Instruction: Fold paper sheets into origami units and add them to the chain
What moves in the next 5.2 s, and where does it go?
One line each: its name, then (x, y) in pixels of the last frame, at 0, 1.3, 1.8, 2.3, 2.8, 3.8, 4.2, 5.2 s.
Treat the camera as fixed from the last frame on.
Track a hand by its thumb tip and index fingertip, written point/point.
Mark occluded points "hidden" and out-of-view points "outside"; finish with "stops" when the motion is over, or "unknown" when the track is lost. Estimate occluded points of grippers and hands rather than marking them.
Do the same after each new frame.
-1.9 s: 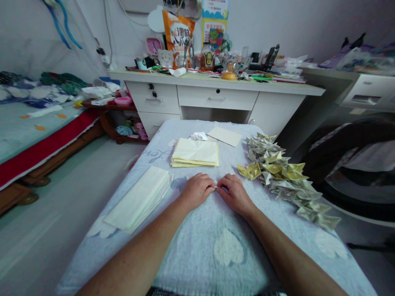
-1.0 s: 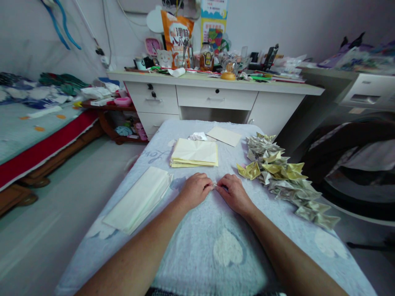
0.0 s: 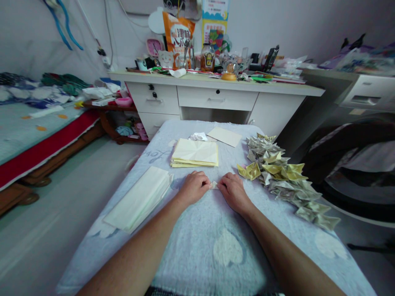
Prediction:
left hand: (211, 185)/(209, 189) (210, 190)/(209, 191) (208, 190)/(212, 187) (209, 192)/(212, 188) (210, 193)/(213, 186) (213, 184)/(210, 183) (214, 184)/(213, 178) (210, 191)/(213, 193)
right hand: (218, 184)/(219, 188) (217, 189)/(218, 190) (222, 188)/(220, 189) (225, 194)/(219, 192) (225, 194)/(220, 186) (222, 188)/(223, 191) (219, 189)/(219, 189) (226, 194)/(219, 190)

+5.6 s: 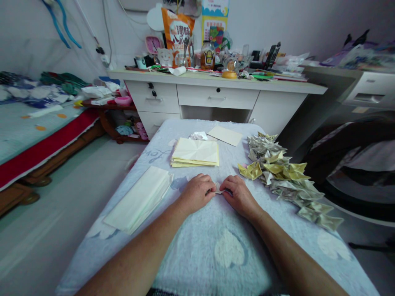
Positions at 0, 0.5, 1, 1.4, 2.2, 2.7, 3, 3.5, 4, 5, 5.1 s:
small folded pale paper piece: (218, 192) (217, 188) (217, 188) (216, 187) (217, 187) (216, 188) (217, 188) (218, 187) (217, 185) (220, 185) (221, 184)
left hand: (214, 194)/(214, 194) (212, 187)/(213, 191) (213, 188)/(211, 190) (212, 188)/(209, 190) (214, 188)/(214, 187) (214, 186)/(214, 186) (214, 185)/(214, 187) (215, 191)/(218, 188) (217, 187)/(221, 186) (216, 189)/(223, 178) (221, 194)/(224, 179)
right hand: (225, 192)/(220, 192) (221, 188)/(221, 190) (221, 187)/(223, 189) (221, 186)/(223, 189) (219, 185)/(223, 187) (216, 184)/(222, 185) (219, 183)/(222, 183) (225, 193)/(223, 187) (222, 185)/(222, 187) (219, 186)/(223, 190) (219, 186)/(224, 190)

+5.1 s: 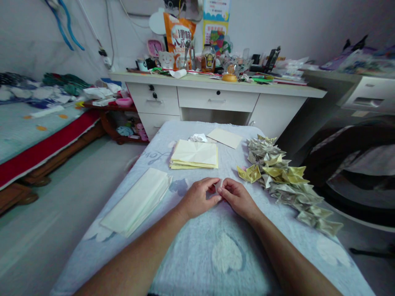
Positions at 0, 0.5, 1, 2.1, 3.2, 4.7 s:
small folded pale paper piece: (220, 187) (218, 186) (216, 189) (216, 190) (215, 195) (215, 194)
left hand: (220, 196)/(223, 181) (218, 194)/(222, 183) (217, 189)/(216, 180) (220, 190)/(218, 187) (213, 198)/(217, 195) (212, 191)/(211, 196)
right hand: (218, 189)/(222, 193) (217, 189)/(221, 190) (222, 190)/(215, 187) (217, 189)/(219, 194) (220, 199)/(216, 195) (218, 191)/(217, 195)

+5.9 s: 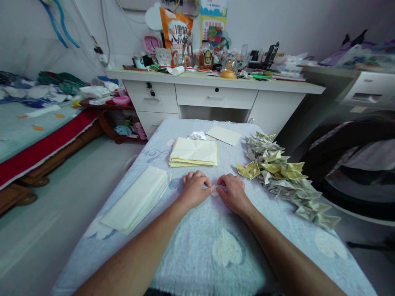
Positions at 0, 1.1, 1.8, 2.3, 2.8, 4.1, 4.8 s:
small folded pale paper piece: (214, 190) (215, 188) (216, 188) (218, 185) (219, 182) (217, 193) (216, 192)
left hand: (211, 190)/(210, 188) (215, 184)/(214, 187) (216, 186)/(216, 186) (216, 186)/(215, 183) (216, 184)/(215, 183) (213, 194)/(213, 195) (214, 193)/(213, 196)
right hand: (218, 188)/(218, 185) (217, 188)/(219, 193) (216, 190)/(217, 192) (218, 187)/(221, 192) (216, 187)/(217, 186) (221, 194)/(215, 195) (218, 193)/(216, 196)

